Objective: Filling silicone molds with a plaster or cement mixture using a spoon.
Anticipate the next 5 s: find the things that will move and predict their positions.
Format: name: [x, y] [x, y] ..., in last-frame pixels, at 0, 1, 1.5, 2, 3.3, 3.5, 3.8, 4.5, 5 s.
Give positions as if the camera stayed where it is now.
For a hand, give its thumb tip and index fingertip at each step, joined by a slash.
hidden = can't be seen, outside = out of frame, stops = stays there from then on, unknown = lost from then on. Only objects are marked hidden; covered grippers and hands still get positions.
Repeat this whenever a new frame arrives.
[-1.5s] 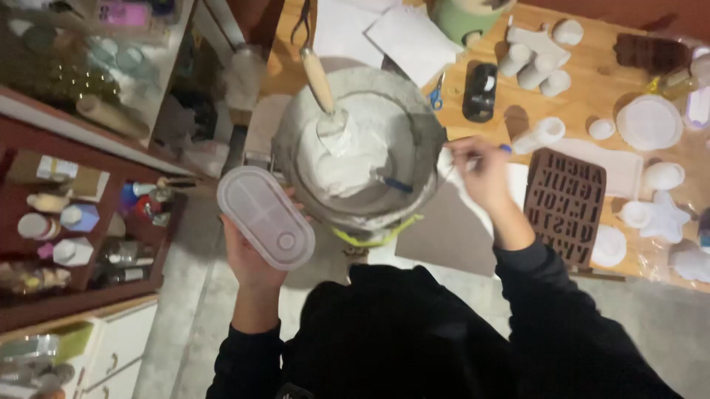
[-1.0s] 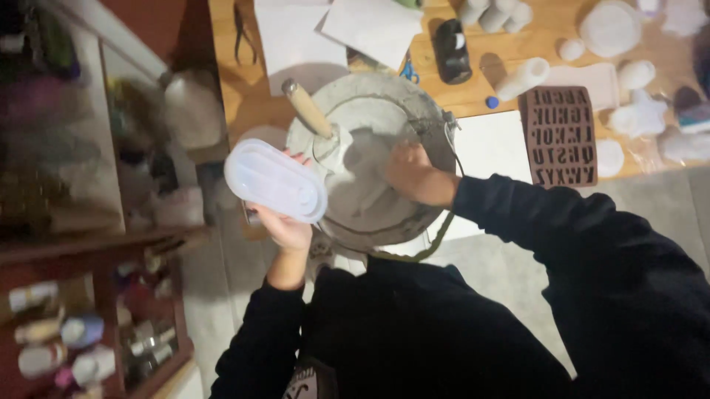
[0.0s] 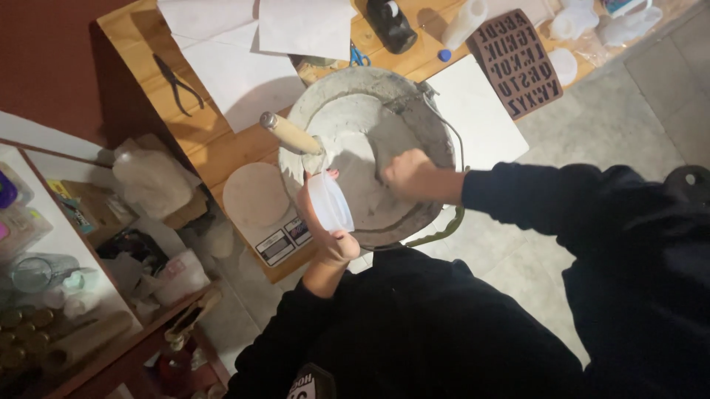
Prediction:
translucent oval silicone mold: [330, 204] [354, 155] [360, 149] [357, 152] [478, 38] [550, 21] hidden [394, 229] [358, 236]
blue-handled spoon: [380, 177] [503, 183] [445, 223] [442, 207] [457, 368] [457, 368] [457, 368] hidden hidden
left hand: [339, 230]/[307, 176] [309, 139]/[361, 108] [305, 140]/[364, 104] [303, 144]/[359, 106] [402, 107]/[448, 64] unknown
right hand: [398, 180]/[399, 180] [522, 166]/[518, 160] [471, 200]/[485, 206] [469, 188]/[479, 190] [621, 116]/[611, 111] outside unknown

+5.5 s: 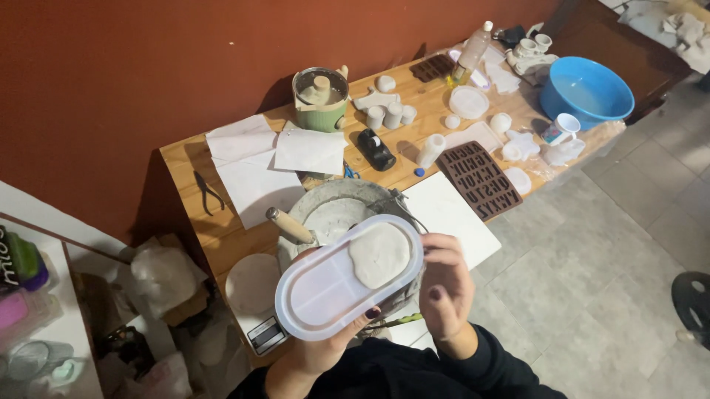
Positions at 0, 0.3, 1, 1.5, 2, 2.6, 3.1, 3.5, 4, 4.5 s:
translucent oval silicone mold: [348, 276] [347, 271] [350, 269] [361, 267] [365, 269] [370, 275] [368, 272] [373, 271] [374, 273] [367, 260]
left hand: [372, 306]/[337, 247] [367, 301]/[329, 243] [367, 301]/[333, 246] [380, 302]/[336, 247] [381, 303]/[351, 251] [376, 312]/[354, 254] [378, 307]/[352, 248] [378, 308]/[351, 249] [378, 311]/[354, 250] [350, 289]/[357, 241]
right hand: [427, 288]/[420, 253] [442, 289]/[446, 246] [411, 251]/[378, 240] [415, 246]/[389, 231] [418, 255]/[390, 235] [408, 256]/[397, 240] [410, 249]/[387, 239] [417, 252]/[393, 238] [422, 254]/[398, 237] [388, 261]/[378, 236]

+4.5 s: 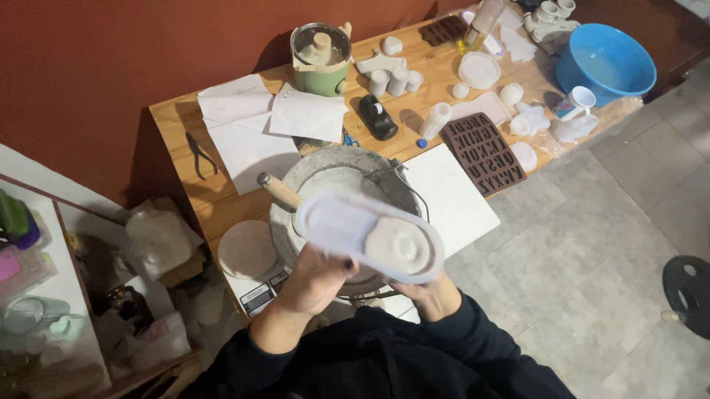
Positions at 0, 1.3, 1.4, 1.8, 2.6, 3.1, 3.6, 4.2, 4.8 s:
translucent oval silicone mold: [369, 235] [302, 216] [305, 219] [318, 222] [321, 191] [362, 184] [364, 186] [339, 194] [427, 209]
blue-handled spoon: hidden hidden hidden [381, 234] [441, 208] [382, 176] [394, 171] [396, 229] hidden
left hand: [352, 264]/[361, 215] [264, 209]/[299, 184] [270, 212]/[299, 188] [285, 214]/[315, 191] [281, 194]/[310, 165] [331, 183]/[362, 159] [327, 187]/[358, 164] [298, 186]/[335, 162] [383, 198]/[420, 177]
right hand: [391, 237]/[382, 211] [391, 233]/[390, 227] [389, 228]/[390, 227] [396, 236]/[398, 237] [456, 215]/[449, 205] [409, 196]/[401, 182] [414, 189]/[407, 175] [415, 228]/[413, 227] [527, 227]/[489, 181]

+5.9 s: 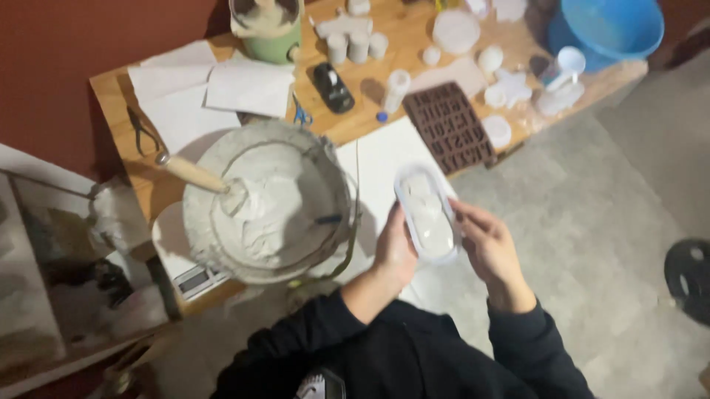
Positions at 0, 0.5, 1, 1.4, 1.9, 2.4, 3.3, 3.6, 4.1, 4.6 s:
translucent oval silicone mold: [425, 215] [390, 179] [387, 173] stops
white square board: [388, 183] [388, 183] [401, 171] [401, 171] [401, 172] [404, 172] [397, 174] stops
left hand: [399, 200]/[416, 187] [372, 170]/[377, 168] [353, 247]/[365, 253] [345, 243]/[371, 232] [339, 247]/[362, 240] [345, 239]/[371, 232] [339, 246]/[359, 239] [339, 245]/[359, 239] [334, 252]/[358, 244] [338, 248]/[363, 240]
right hand: [460, 218]/[450, 200] [416, 177]/[408, 169] [467, 192]/[446, 205] [474, 184]/[454, 189] [483, 179]/[453, 195] [490, 177]/[459, 193] [480, 185]/[453, 202] [480, 184]/[452, 201] stops

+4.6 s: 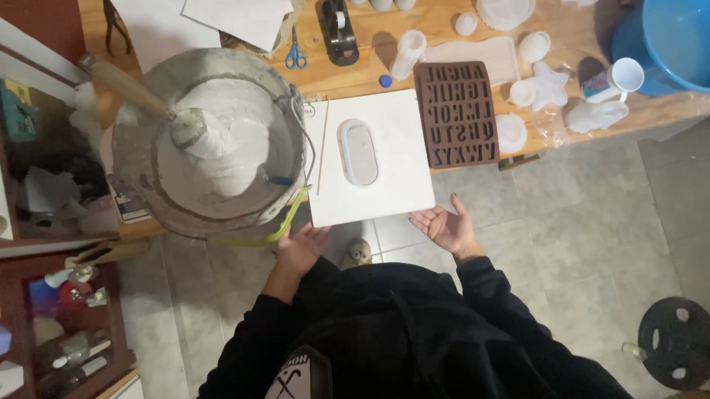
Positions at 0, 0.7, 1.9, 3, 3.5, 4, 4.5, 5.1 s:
blue-handled spoon: [271, 178] [271, 178] [260, 128] [358, 155] [361, 162] [363, 157] [366, 164] [362, 181]
left hand: [286, 225]/[317, 222] [280, 233]/[291, 230] [266, 239]/[278, 236] stops
right hand: [452, 195]/[420, 206] [376, 175]/[374, 172] [280, 127]/[277, 127] [371, 158]/[370, 157] [372, 165]/[371, 163] [374, 162]/[374, 161] [379, 171]/[377, 169] [371, 197]/[371, 190]

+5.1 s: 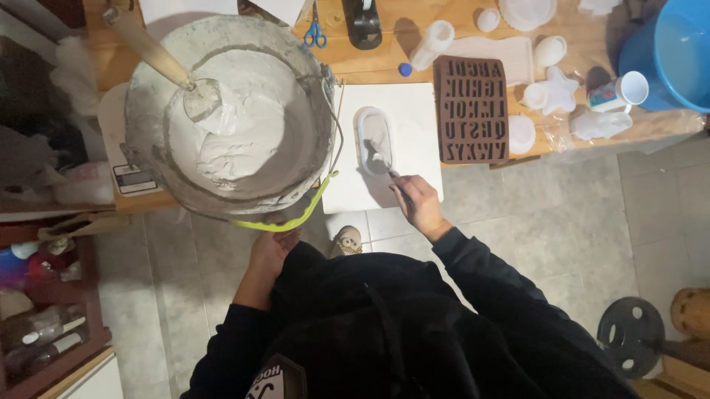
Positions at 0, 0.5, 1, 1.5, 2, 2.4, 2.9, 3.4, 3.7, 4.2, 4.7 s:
blue-handled spoon: [389, 170] [400, 173] [426, 128] [328, 144] [232, 160] [205, 164] [263, 121] [401, 127] [396, 131] [388, 133] [386, 140]
left hand: [274, 222]/[286, 222] [273, 222]/[287, 222] [256, 215]/[268, 214] [178, 239]/[197, 227] [172, 226]/[190, 224] [176, 222]/[196, 222] [169, 224]/[194, 221] [220, 231]/[235, 230] [225, 232]/[240, 231] [229, 227]/[241, 226] [234, 229]/[244, 227]
right hand: [393, 187]/[395, 180] [411, 188]/[410, 183] [463, 141]/[453, 140] [241, 122]/[241, 111] [253, 170]/[251, 162] [235, 164]/[225, 157] [300, 135]/[280, 124] [420, 145]/[414, 134] [410, 155]/[404, 138] [401, 161]/[395, 139] [403, 163]/[396, 148]

